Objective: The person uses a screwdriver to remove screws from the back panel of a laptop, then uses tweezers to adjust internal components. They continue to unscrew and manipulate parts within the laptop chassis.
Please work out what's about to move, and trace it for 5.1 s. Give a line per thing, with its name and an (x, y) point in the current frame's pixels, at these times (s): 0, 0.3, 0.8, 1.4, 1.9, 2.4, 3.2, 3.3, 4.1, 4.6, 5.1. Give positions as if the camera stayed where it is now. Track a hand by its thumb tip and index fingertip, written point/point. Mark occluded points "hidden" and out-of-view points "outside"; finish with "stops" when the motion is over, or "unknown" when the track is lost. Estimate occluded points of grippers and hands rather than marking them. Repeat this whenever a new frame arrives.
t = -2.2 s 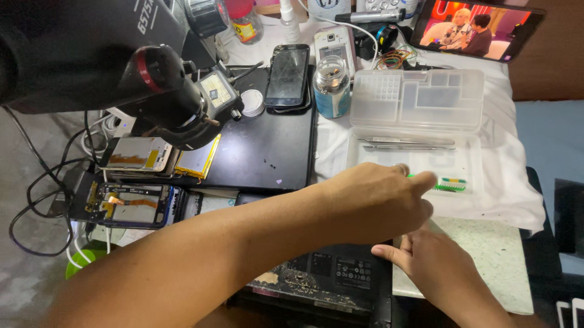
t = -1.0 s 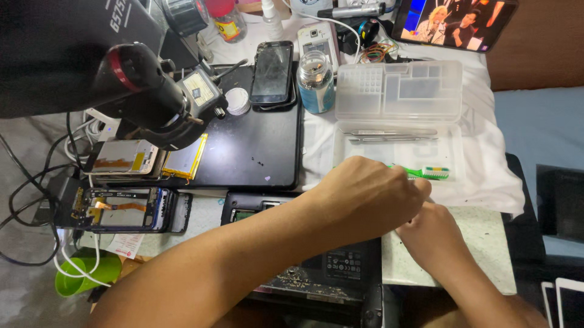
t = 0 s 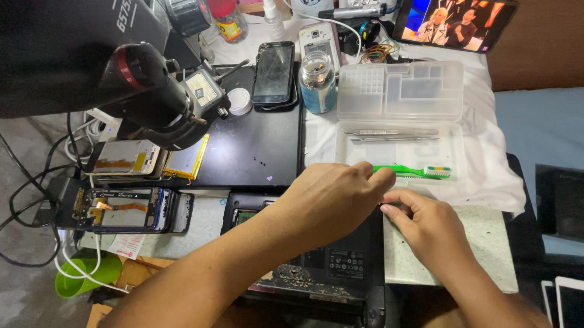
black laptop with exposed RAM: (307, 259) (307, 259) (307, 259) (307, 259) (307, 259) (307, 259) (307, 259) (307, 259) (311, 271) (329, 268) (329, 264)
silver precision screwdriver: (380, 204) hidden hidden hidden (331, 204) (295, 232) (231, 257) (231, 258) (248, 286) (266, 287) (266, 212)
left hand: (373, 199)/(375, 185) (375, 200)/(377, 187) (375, 200)/(379, 185) (368, 202)/(368, 191) (329, 201)/(321, 186) (291, 230)/(285, 217) (220, 259)/(218, 261) (221, 260)/(219, 261) (243, 281)/(237, 283) (266, 288)/(257, 281) (266, 221)/(255, 220)
right hand: (382, 208)/(386, 199) (384, 210)/(387, 199) (384, 210)/(387, 199) (381, 212)/(385, 204) (383, 208)/(383, 203) (378, 208)/(382, 204) (265, 168)/(270, 166) (264, 167)/(269, 165) (321, 281)/(337, 205) (287, 248)/(299, 203) (285, 247)/(299, 206)

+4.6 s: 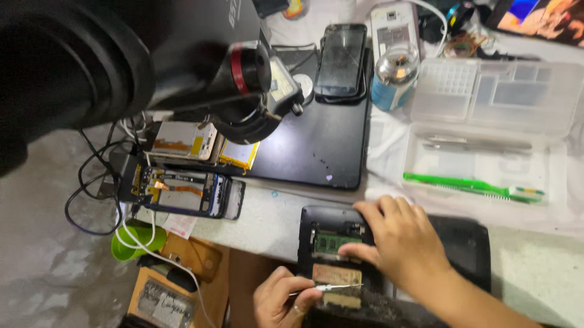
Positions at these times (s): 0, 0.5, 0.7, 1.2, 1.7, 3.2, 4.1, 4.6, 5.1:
silver precision screwdriver: (319, 288) (331, 213) (338, 210) hidden hidden hidden hidden hidden hidden
left hand: (320, 289)/(309, 279) (330, 223)/(320, 221) (336, 222)/(326, 218) (339, 237)/(327, 226) (335, 246)/(320, 237) (350, 242)/(336, 230) (340, 242)/(329, 236) (355, 234)/(347, 214) (349, 240)/(335, 227)

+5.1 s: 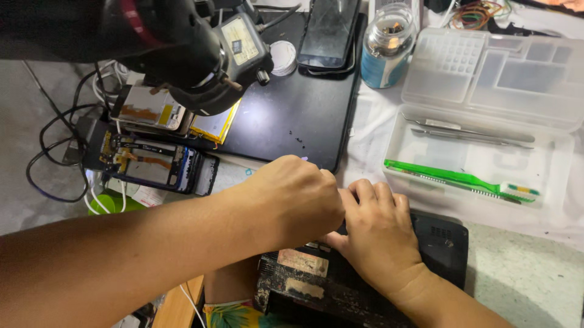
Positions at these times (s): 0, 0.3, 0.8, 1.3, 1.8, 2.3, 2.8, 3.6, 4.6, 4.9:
black laptop with exposed RAM: (363, 273) (362, 272) (363, 274) (362, 276) (364, 269) (360, 263) (362, 265) (368, 259) (352, 279) (324, 238)
silver precision screwdriver: hidden hidden hidden hidden (280, 207) (258, 207) (259, 254) (238, 259) (195, 266) (153, 192)
left hand: (318, 230)/(305, 214) (322, 226)/(320, 200) (331, 236)/(335, 195) (326, 223)/(333, 194) (292, 197)/(275, 192) (244, 216)/(249, 206) (262, 259)/(257, 266) (272, 286)/(252, 272) (244, 285)/(216, 279) (215, 207)/(188, 208)
right hand: (320, 237)/(339, 195) (316, 238)/(338, 197) (324, 237)/(340, 200) (321, 238)/(338, 196) (312, 239)/(338, 194) (314, 230)/(343, 187) (326, 206)/(341, 188) (370, 217)/(369, 194) (372, 241)/(383, 206) (386, 233)/(387, 212)

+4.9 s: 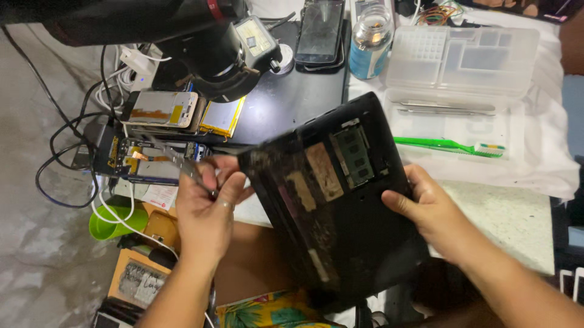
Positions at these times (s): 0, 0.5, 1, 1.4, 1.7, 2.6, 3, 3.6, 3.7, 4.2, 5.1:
black laptop with exposed RAM: (336, 200) (359, 237) (358, 248) (366, 255) (372, 258) (368, 255) (365, 256) stops
silver precision screwdriver: (185, 167) (263, 250) (268, 243) (261, 202) (292, 176) hidden hidden hidden hidden hidden hidden
left hand: (239, 180)/(216, 183) (294, 277)/(275, 267) (286, 277)/(280, 262) (267, 224)/(255, 220) (282, 182)/(289, 174) (310, 178)/(308, 175) (329, 183)/(320, 178) (328, 167)/(322, 160) (322, 173)/(313, 166) (328, 169)/(317, 164) (336, 168)/(342, 156)
right hand: (386, 192)/(382, 180) (401, 208)/(390, 197) (399, 238)/(404, 232) (407, 259)/(411, 248) (411, 275)/(415, 266) (405, 274)/(413, 265) (402, 276)/(410, 265) (400, 278)/(408, 269) (400, 277)/(408, 270) (400, 276)/(408, 270) (399, 273)/(406, 264)

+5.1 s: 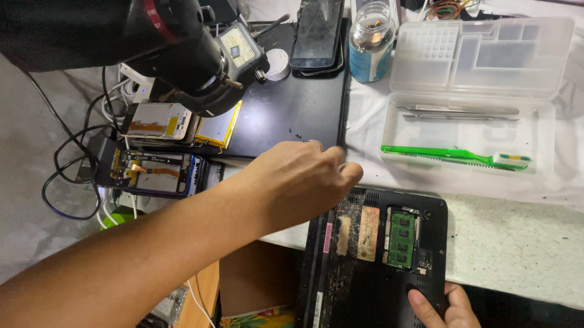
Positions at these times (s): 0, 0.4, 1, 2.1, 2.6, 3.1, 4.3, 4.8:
silver precision screwdriver: hidden hidden hidden hidden (322, 166) (355, 168) (370, 182) (373, 180)
left hand: (333, 189)/(341, 174) (333, 184)/(340, 171) (327, 179)/(338, 166) (324, 178)/(332, 167) (315, 179)/(304, 168) (332, 177)/(330, 167) (334, 176)/(338, 171) (331, 179)/(337, 172)

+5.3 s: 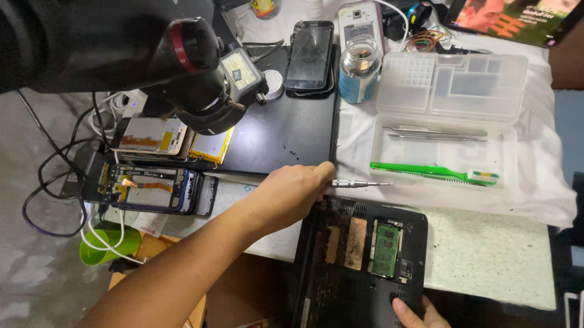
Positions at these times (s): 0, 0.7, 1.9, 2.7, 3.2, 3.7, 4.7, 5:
black laptop with exposed RAM: (359, 275) (360, 263) (360, 263) (360, 273) stops
silver precision screwdriver: (347, 183) (351, 190) (344, 196) (278, 193) (301, 198) (313, 201) (314, 196) (315, 195)
left hand: (321, 191)/(319, 183) (321, 187)/(323, 186) (314, 194)/(318, 191) (270, 203)/(274, 189) (286, 208)/(295, 198) (296, 210)/(301, 202) (315, 192)/(305, 194) (309, 192)/(298, 194)
right hand: (396, 299)/(400, 286) (576, 78)/outside (508, 181)/(513, 166) (327, 209)/(330, 200) (325, 205)/(331, 200) (326, 206)/(322, 195) stops

